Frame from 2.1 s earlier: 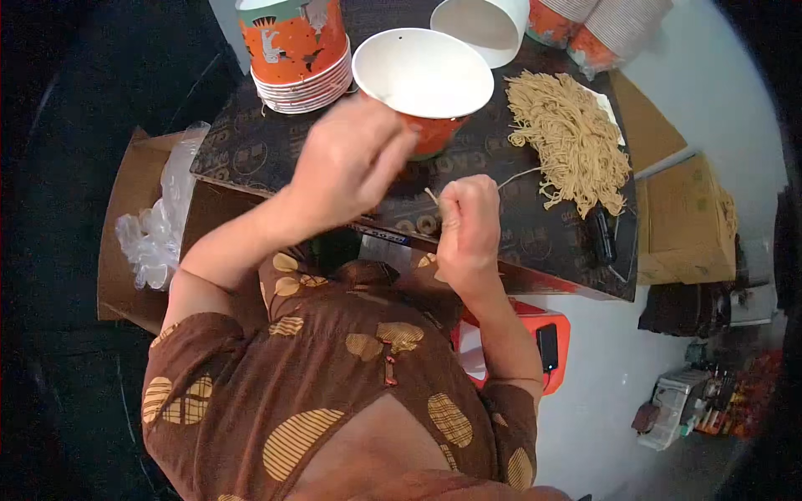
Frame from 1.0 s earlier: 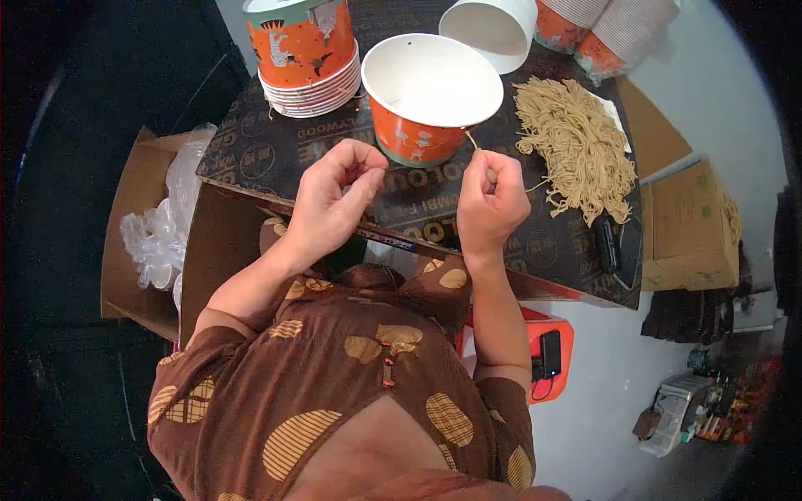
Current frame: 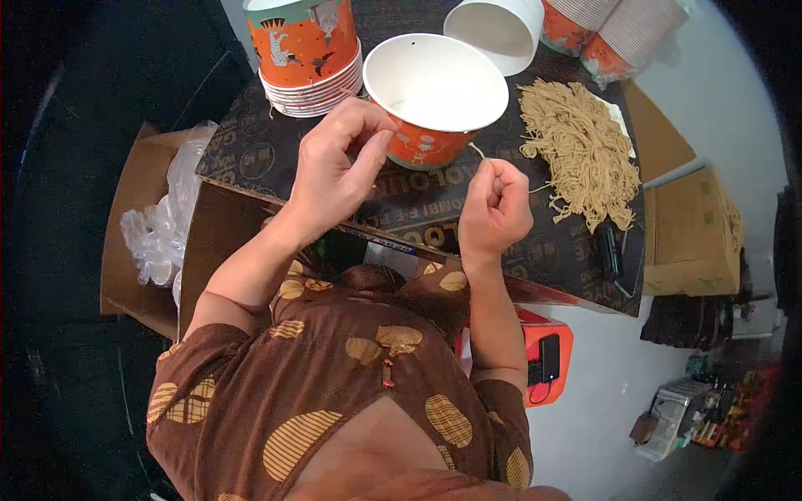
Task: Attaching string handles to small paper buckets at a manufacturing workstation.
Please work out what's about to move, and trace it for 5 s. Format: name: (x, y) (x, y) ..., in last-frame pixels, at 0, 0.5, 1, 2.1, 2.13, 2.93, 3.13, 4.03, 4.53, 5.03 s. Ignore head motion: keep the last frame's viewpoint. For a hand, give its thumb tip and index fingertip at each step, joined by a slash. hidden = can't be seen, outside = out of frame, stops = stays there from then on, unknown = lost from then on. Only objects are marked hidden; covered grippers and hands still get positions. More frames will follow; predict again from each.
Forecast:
orange paper bucket with animal print: (434, 101) (434, 101) (434, 101) (434, 101) (434, 101) (421, 93) (418, 89) (411, 100) stops
piece of tan string: (534, 190) (529, 191) (530, 190) (528, 190) (528, 189) (528, 190) (525, 189) (506, 203) (522, 194) (524, 190)
left hand: (385, 137)/(387, 129) (380, 139)/(379, 136) (382, 141)/(379, 139) (392, 133)/(393, 121) (395, 132)/(397, 117) (416, 167)/(423, 145) (415, 174)/(426, 155) (439, 182)/(418, 202) (396, 137)/(396, 123) (407, 136)/(401, 122)
right hand: (484, 162)/(486, 164) (479, 153)/(481, 153) (475, 154)/(481, 156) (465, 146)/(469, 146) (466, 145)/(470, 146) (468, 151)/(469, 152) (466, 154)/(463, 156) (444, 203)/(448, 202) (456, 170)/(456, 174) (458, 147)/(460, 153)

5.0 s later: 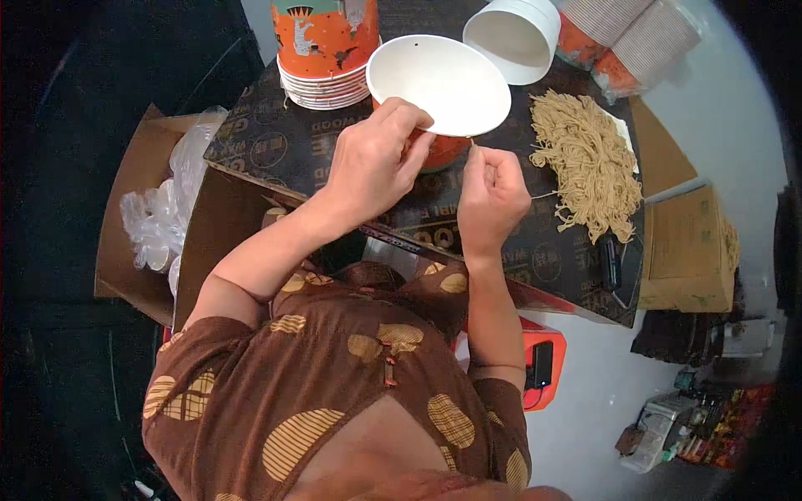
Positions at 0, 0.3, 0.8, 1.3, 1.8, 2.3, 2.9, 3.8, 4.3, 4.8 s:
orange paper bucket with animal print: (437, 101) (438, 103) (439, 104) (439, 105) (440, 102) (403, 112) (420, 114) (432, 121) stops
piece of tan string: (535, 198) (535, 196) (536, 197) (536, 197) (524, 196) (512, 205) (524, 212) (428, 236) (469, 200) (420, 233)
right hand: (474, 151)/(475, 157) (473, 150)/(473, 156) (471, 153)/(473, 162) (475, 153)/(476, 161) (470, 160)/(465, 177) (455, 167)/(452, 187) (465, 168)/(470, 185) (438, 258)/(441, 261) (479, 208)/(475, 206) (478, 192)/(477, 186)

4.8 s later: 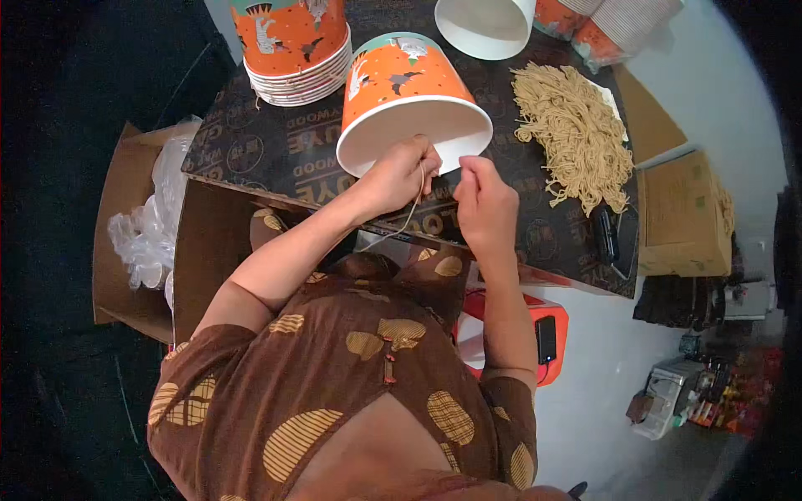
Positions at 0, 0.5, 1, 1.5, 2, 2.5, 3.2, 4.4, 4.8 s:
piece of tan string: (409, 220) (413, 208) (413, 211) (417, 205) (421, 204) (406, 220) (416, 199) (432, 206) (426, 207)
left hand: (437, 159)/(432, 169) (437, 154)/(433, 164) (442, 154)/(437, 165) (439, 172)/(438, 173) (436, 171)/(442, 165) (430, 163)/(435, 152) (433, 159)/(429, 155) (435, 172)/(433, 171) (438, 177)/(435, 170)
right hand: (464, 173)/(462, 167) (442, 160)/(447, 165) (449, 172)/(450, 176) (445, 180)/(452, 180) (454, 161)/(458, 155) (453, 167)/(454, 154) (443, 165)/(442, 157) (457, 183)/(458, 180) (448, 178)/(447, 180)

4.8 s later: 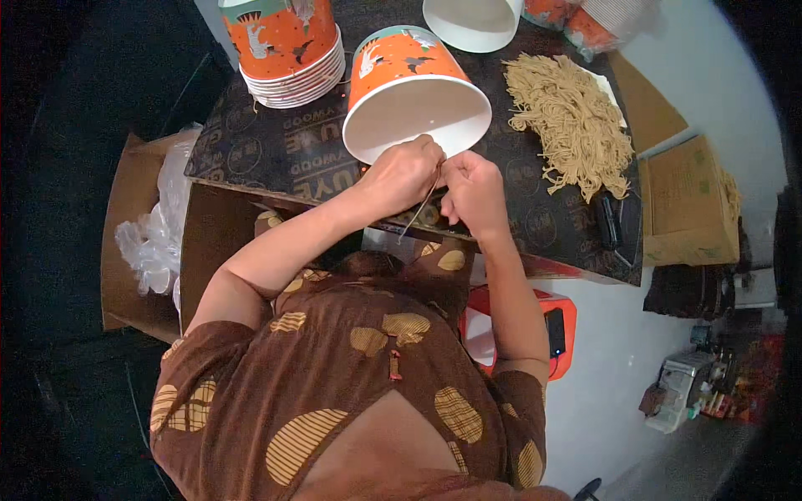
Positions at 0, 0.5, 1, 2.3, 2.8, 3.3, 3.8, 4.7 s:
orange paper bucket with animal print: (414, 95) (409, 99) (406, 104) (415, 99) (411, 100) (408, 99) (410, 98) (434, 99)
piece of tan string: (425, 200) (461, 200) (439, 210) (439, 164) (436, 169) (433, 169) (430, 169) (454, 158)
left hand: (435, 170)/(432, 163) (433, 172)/(430, 166) (435, 169)/(431, 174) (429, 165)/(426, 162) (428, 166)/(424, 168) (427, 162)/(423, 165) (424, 167)/(423, 165) (470, 184)/(494, 149)
right hand: (445, 170)/(445, 173) (469, 184)/(466, 173) (443, 173)/(465, 158) (445, 164)/(450, 163) (441, 170)/(442, 163) (441, 171)/(440, 164) (441, 164)/(440, 164) (442, 199)/(443, 195)

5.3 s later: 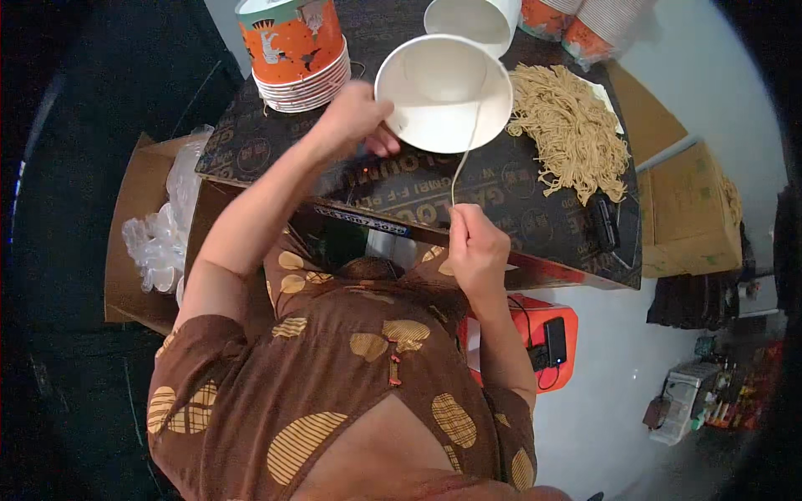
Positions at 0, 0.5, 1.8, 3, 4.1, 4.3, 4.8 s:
orange paper bucket with animal print: (444, 94) (379, 75) (393, 107) (388, 111) stops
piece of tan string: (466, 153) (435, 172) (376, 186) (379, 159) (401, 192) (402, 188) (409, 185)
left hand: (387, 103)/(386, 106) (387, 119)/(426, 134) (391, 165)/(399, 184) (392, 166)/(417, 196) (413, 159)/(413, 148) (412, 165)/(409, 151) (420, 159)/(413, 160)
right hand: (453, 215)/(454, 213) (476, 230)/(474, 227) (455, 193)/(456, 193) (437, 184)/(437, 186) (434, 168)/(437, 179) (431, 165)/(436, 175) (432, 164)/(434, 170)

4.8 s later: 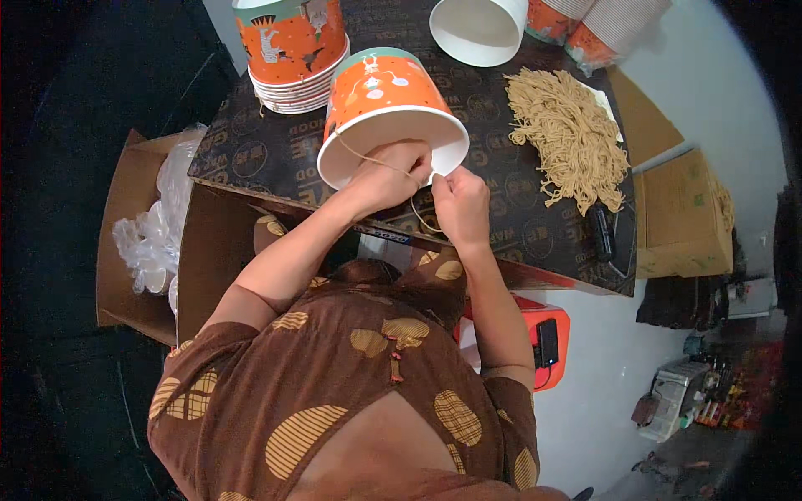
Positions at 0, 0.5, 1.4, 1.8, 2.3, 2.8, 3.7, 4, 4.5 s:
orange paper bucket with animal print: (390, 118) (390, 121) (414, 121) (411, 120) (407, 118) (414, 114) (405, 118) (403, 119) (411, 115)
left hand: (426, 167)/(418, 167) (428, 163)/(427, 175) (438, 186)/(436, 184) (439, 182)/(437, 184) (434, 184)/(433, 183) (434, 178)/(430, 178) (427, 184)/(422, 184) (426, 177)/(427, 170) (423, 181)/(420, 170)
right hand: (438, 173)/(439, 178) (434, 175)/(442, 186) (450, 183)/(452, 187) (457, 182)/(454, 170) (444, 182)/(442, 171) (444, 180)/(448, 179) (448, 177)/(447, 171) (444, 178)/(443, 166) (444, 183)/(444, 162)

